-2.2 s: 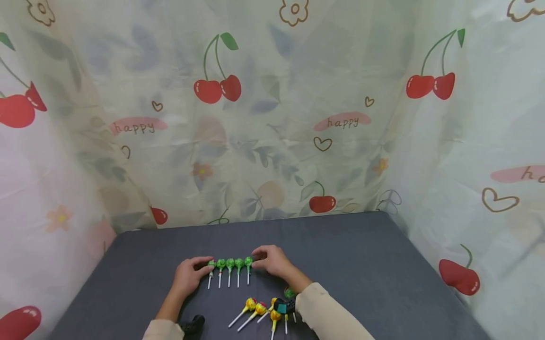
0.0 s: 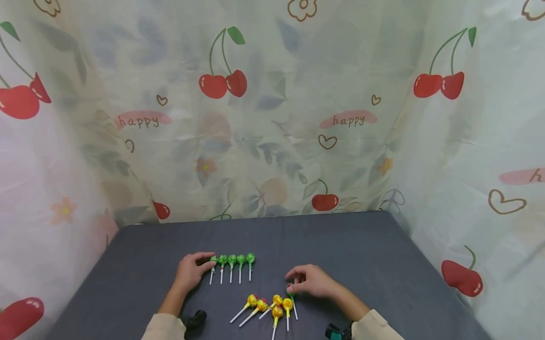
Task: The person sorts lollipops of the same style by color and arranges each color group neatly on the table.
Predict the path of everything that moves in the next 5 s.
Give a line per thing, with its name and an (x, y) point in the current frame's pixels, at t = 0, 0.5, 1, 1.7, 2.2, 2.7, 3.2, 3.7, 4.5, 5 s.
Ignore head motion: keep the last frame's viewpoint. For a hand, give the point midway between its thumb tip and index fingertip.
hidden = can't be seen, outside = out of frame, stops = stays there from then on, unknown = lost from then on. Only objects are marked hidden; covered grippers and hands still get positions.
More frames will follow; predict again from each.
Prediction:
green lollipop: (291, 294) (292, 293) (291, 282) (277, 255) (263, 259) (259, 261) stops
right hand: (286, 281) (288, 286) (288, 276) (275, 249) (263, 251) (259, 253) (259, 254) (259, 254) (264, 253) (264, 263)

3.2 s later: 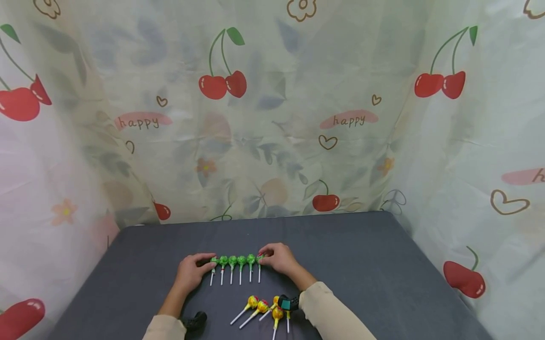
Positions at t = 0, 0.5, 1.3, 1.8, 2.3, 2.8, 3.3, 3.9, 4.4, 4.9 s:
yellow lollipop: (288, 314) (288, 314) (288, 314) (288, 314) (288, 314) (289, 309) (289, 311) (293, 297) (292, 274) (289, 262)
right hand: (260, 255) (259, 255) (264, 254) (264, 264) (277, 283) (283, 295) (284, 299) (288, 289) (288, 267) (287, 255)

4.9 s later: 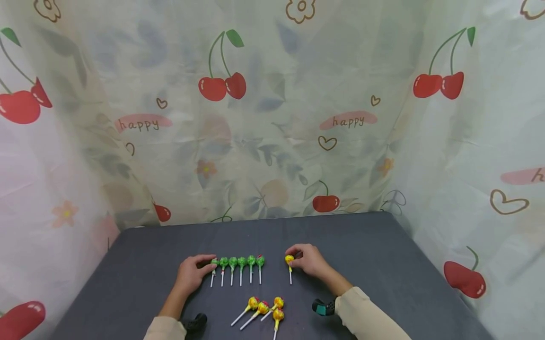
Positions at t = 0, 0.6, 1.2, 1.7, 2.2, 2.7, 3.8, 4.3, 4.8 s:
yellow lollipop: (278, 304) (278, 304) (278, 304) (278, 304) (278, 304) (278, 304) (276, 304) (277, 300) (285, 279)
right hand: (287, 256) (289, 253) (288, 253) (287, 249) (282, 252) (279, 276) (274, 298) (276, 292) (285, 272)

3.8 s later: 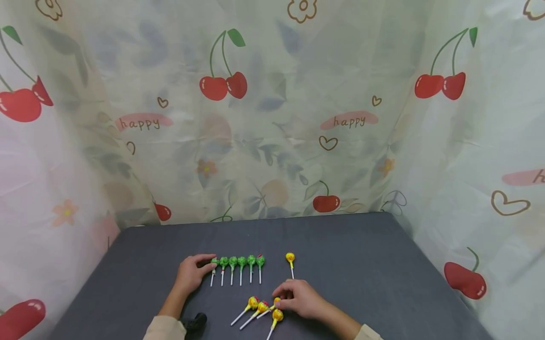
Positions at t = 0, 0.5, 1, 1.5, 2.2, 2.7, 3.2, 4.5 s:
yellow lollipop: (276, 304) (277, 300) (285, 279) (294, 264) (303, 257) (300, 259) stops
right hand: (274, 297) (276, 292) (285, 272) (292, 255) (299, 249) (297, 252) (295, 252) (286, 253)

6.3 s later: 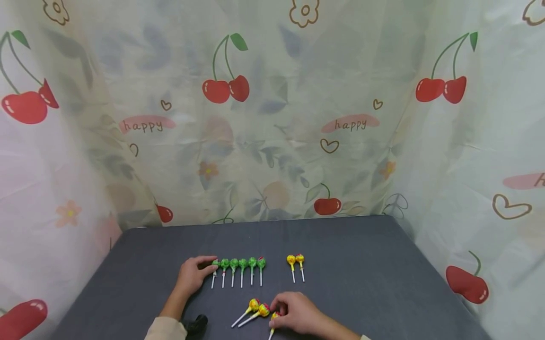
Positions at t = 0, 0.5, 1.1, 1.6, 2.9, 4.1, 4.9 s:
yellow lollipop: (274, 321) (277, 318) (290, 299) (300, 280) (311, 260) stops
right hand: (271, 314) (273, 313) (286, 292) (295, 275) (307, 255) stops

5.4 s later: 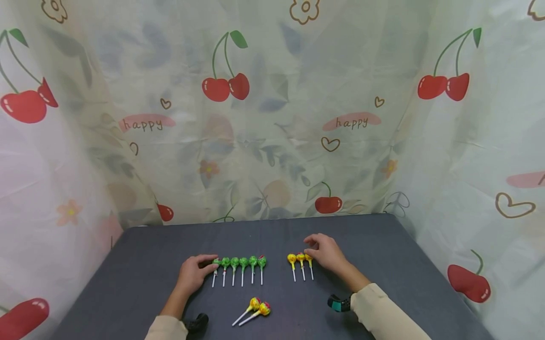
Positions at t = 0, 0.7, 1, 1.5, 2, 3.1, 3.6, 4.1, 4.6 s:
yellow lollipop: (263, 310) (263, 310) (263, 310) (263, 310) (263, 311) (269, 304) (280, 284) (290, 258) (302, 247)
right hand: (303, 245) (284, 248) (275, 257) (264, 277) (256, 294) (264, 296) (277, 280) (287, 256) (300, 242)

